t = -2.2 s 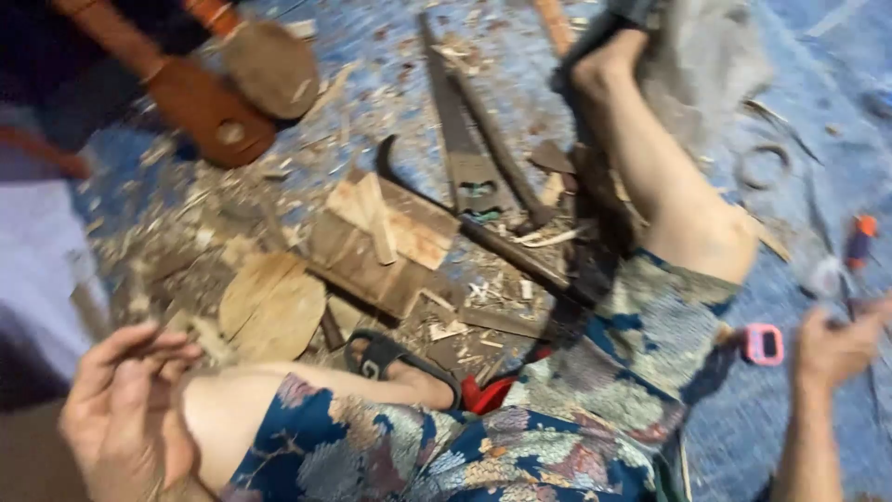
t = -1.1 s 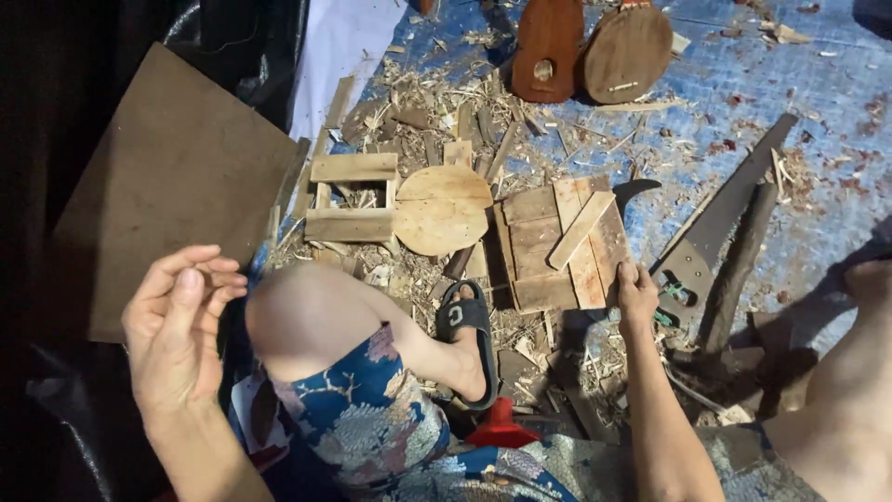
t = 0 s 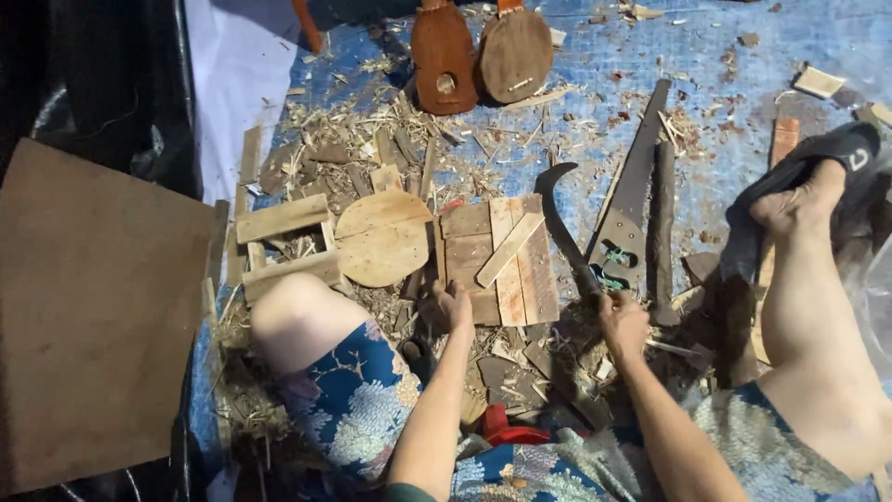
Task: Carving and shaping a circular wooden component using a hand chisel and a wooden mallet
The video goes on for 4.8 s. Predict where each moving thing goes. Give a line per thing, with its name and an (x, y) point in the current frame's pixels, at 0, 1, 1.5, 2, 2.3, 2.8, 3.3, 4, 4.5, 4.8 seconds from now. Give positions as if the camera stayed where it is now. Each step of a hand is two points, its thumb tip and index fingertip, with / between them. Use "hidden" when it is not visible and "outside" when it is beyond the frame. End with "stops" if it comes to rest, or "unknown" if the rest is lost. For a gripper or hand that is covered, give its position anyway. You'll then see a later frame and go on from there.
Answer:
round pale wooden disc: (383, 238) (383, 238) (383, 238) (379, 235) (381, 234) (476, 206) (508, 237) stops
square wooden plank block: (495, 262) (496, 262) (505, 307) stops
thin flat wooden slat: (509, 250) (509, 250) (509, 250) (509, 250) (504, 247) (662, 285) (648, 316) (610, 352) stops
curved billhook knife: (580, 265) (700, 253) (718, 257) (701, 252) (701, 252) (701, 252) (701, 252) (701, 252) (708, 257) (712, 259)
wood-handled chisel: (413, 283) (413, 283) (413, 283) (413, 283) (413, 283) (413, 283) (413, 283) (413, 283) (413, 283) (424, 248)
left hand: (456, 279)/(440, 280) (460, 282)/(439, 276) (435, 272)/(429, 282) (370, 273)/(374, 285) (367, 261)/(369, 273) (447, 250)/(429, 258) (475, 273)/(468, 279) (435, 279)/(441, 286) (420, 286)/(409, 275) (410, 279)/(409, 278)
right hand: (596, 294)/(606, 298) (689, 315)/(709, 318) (714, 310)/(735, 310) (637, 277)/(640, 248) (519, 262)/(491, 240) (661, 264)/(665, 269) (642, 289)/(646, 293) (672, 293)/(674, 288) (729, 315)/(724, 302) (734, 316)/(737, 311)

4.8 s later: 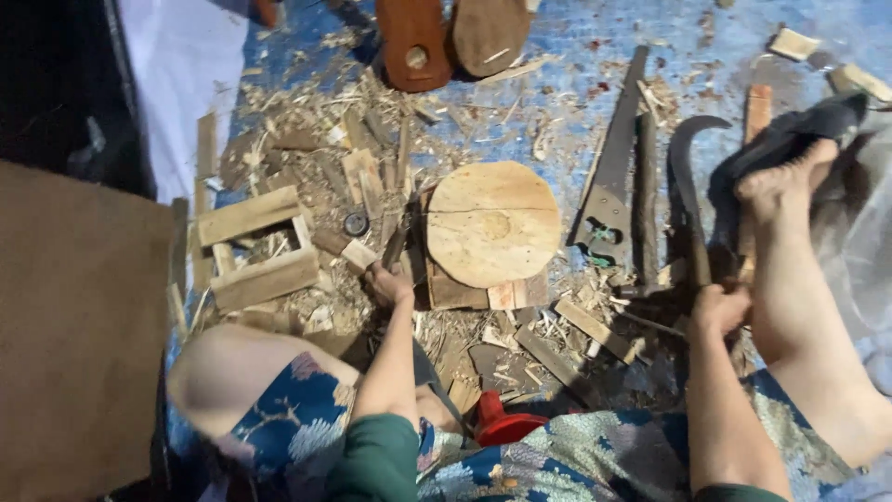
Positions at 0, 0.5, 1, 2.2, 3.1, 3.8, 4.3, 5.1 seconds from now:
round pale wooden disc: (493, 224) (493, 224) (493, 224) (493, 224) (493, 224) (493, 224) (493, 224) (551, 227)
curved billhook knife: (697, 234) (685, 233) (666, 233) (717, 224) (719, 240) stops
wood-handled chisel: (397, 237) (373, 207) (385, 198) (366, 233) (206, 242) (192, 300) (362, 257) (458, 257)
long-handled claw hammer: (647, 205) (647, 205) (647, 205) (647, 205) (711, 181) (643, 306) (622, 351) (608, 360)
left hand: (392, 266)/(392, 265) (353, 234)/(366, 239) (362, 213)/(366, 224) (385, 214)/(376, 219) (280, 215)/(309, 223) (349, 197)/(355, 204) (419, 222)/(415, 234) (490, 246)/(485, 253)
right hand: (719, 290)/(722, 284) (669, 292)/(700, 294) (645, 290)/(663, 290) (684, 277)/(707, 262) (641, 255)/(656, 262) (614, 270)/(615, 275) (600, 293)/(600, 295) (619, 288)/(631, 284)

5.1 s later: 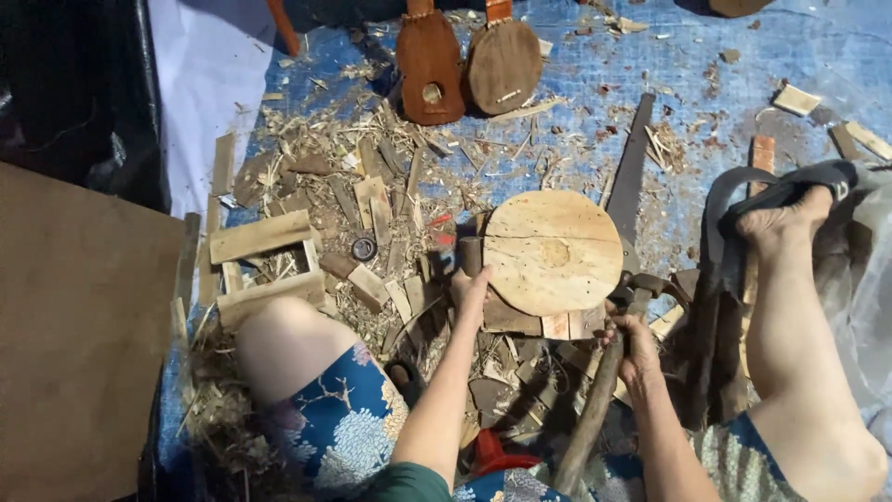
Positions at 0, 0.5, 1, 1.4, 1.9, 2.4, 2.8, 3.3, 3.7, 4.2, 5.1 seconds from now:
wood-handled chisel: (471, 276) (469, 276) (471, 278) (464, 278) (436, 275) (439, 251) (501, 214) (535, 218) (534, 226) (600, 282) (613, 284)
long-handled claw hammer: (605, 383) (598, 374) (586, 363) (584, 353) (627, 356) (699, 393) (654, 398) (652, 404) (643, 405) (646, 412) (662, 415)
left hand: (489, 267)/(484, 273) (488, 273)/(483, 273) (493, 266)/(483, 277) (483, 264)/(471, 275) (430, 228)/(427, 239) (455, 211)/(446, 215) (534, 187)/(524, 191) (581, 200)/(567, 198) (579, 206)/(560, 211) (627, 290)/(625, 276) (645, 300)/(645, 287)
right hand: (613, 315)/(624, 311) (606, 299)/(629, 287) (602, 293)/(623, 287) (596, 292)/(614, 286) (689, 267)/(677, 276) (709, 279)/(681, 287) (658, 304)/(653, 307) (655, 310)/(653, 314) (644, 310)/(636, 314) (644, 324)/(641, 314) (674, 328)/(672, 332)

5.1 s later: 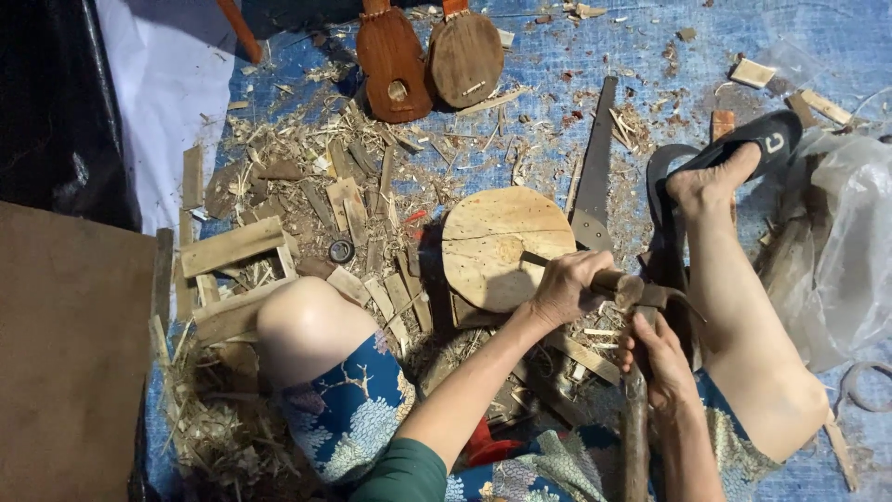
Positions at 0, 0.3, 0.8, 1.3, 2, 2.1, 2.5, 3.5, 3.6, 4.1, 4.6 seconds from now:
wood-handled chisel: (580, 275) (556, 252) (554, 243) (548, 240) (528, 233) (526, 236) (523, 248) (499, 246) (498, 250) (530, 244) (547, 254)
long-handled claw hammer: (636, 397) (671, 391) (664, 361) (659, 363) (802, 411) (779, 423) (676, 356) (672, 353) (672, 353) hidden hidden
thick wooden club mallet: hidden hidden hidden hidden hidden hidden (698, 353) (700, 339) (716, 339) (731, 336) (681, 316)
left hand: (611, 288)/(609, 275) (600, 241)/(586, 248) (583, 235)/(581, 234) (585, 229)/(579, 234) (559, 224)/(555, 218) (558, 229)/(554, 223) (547, 233)/(540, 240) (524, 230)/(511, 246) (524, 233)/(509, 244) (558, 231)/(557, 234) (579, 246)/(571, 251)
right hand: (640, 313)/(639, 317) (692, 307)/(677, 310) (641, 273)/(652, 253) (674, 266)/(667, 245) (863, 303)/(846, 313) (829, 309)/(816, 316) (633, 319)/(631, 321) (699, 359)/(715, 353) (712, 355)/(723, 349) (703, 390)/(715, 346) (620, 363)/(655, 320)

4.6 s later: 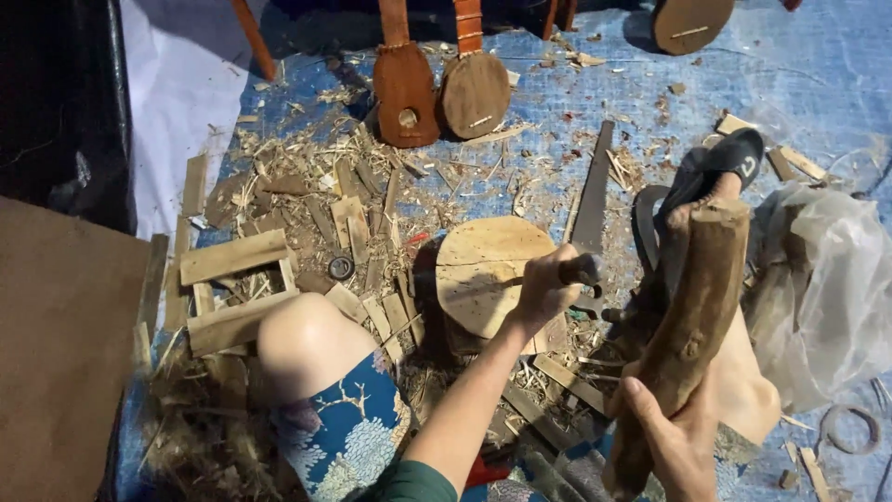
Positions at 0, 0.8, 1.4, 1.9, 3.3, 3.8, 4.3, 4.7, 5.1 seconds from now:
wood-handled chisel: (555, 275) (584, 298) (558, 270) (546, 261) (533, 267) (563, 317) (559, 304) (539, 267) (526, 259)
thick wooden club mallet: (686, 342) (665, 393) (666, 385) (680, 306) (613, 309) (624, 330) (624, 328) (611, 307) (672, 270)
left hand: (586, 269)/(578, 273) (630, 306)/(612, 298) (591, 259)/(581, 265) (575, 258)/(575, 238) (560, 258)/(555, 253) (602, 329)/(596, 319) (596, 309)/(590, 301) (569, 266)/(559, 266) (550, 254)/(556, 243)
right hand: (628, 385)/(662, 344) (619, 424)/(653, 394) (622, 413)/(662, 387) (616, 358)/(661, 316) (593, 338)/(614, 316) (595, 328)/(616, 331) (585, 335)/(613, 332) (567, 330)/(607, 299) (640, 333)/(672, 295)

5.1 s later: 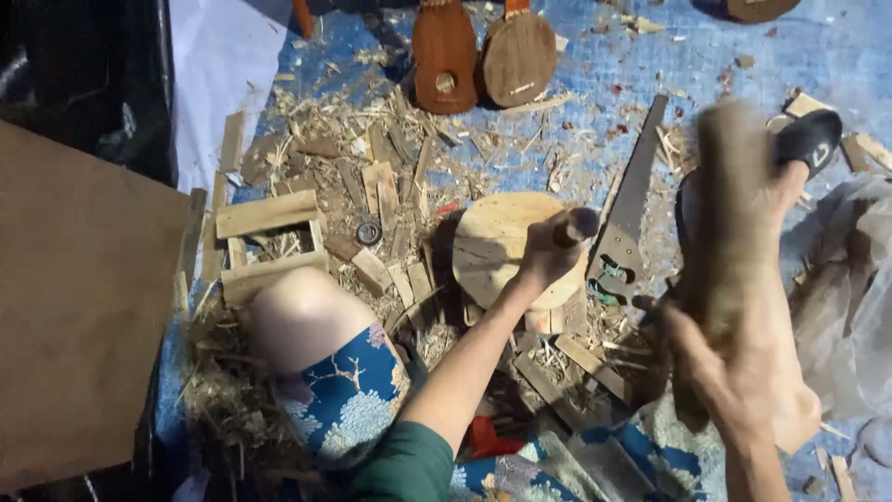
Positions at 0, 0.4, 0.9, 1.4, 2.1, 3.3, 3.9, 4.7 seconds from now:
wood-handled chisel: (560, 237) (569, 244) (567, 238) (564, 246) (581, 302) (450, 274) (467, 278) (521, 229)
thick wooden club mallet: (721, 258) (742, 261) (785, 271) (649, 272) (613, 279) (610, 289) (621, 290) (631, 294)
left hand: (586, 233)/(593, 222) (603, 244)/(602, 232) (595, 240)/(596, 227) (587, 240)/(586, 232) (604, 314)/(605, 305) (460, 245)/(444, 248) (478, 249)/(464, 253) (556, 220)/(539, 210)
right hand: (675, 322)/(717, 285) (682, 308)/(693, 278) (677, 322)/(692, 299) (631, 318)/(650, 296) (586, 291)/(605, 286) (585, 287)/(599, 280) (597, 291)/(608, 285) (601, 293)/(616, 292)

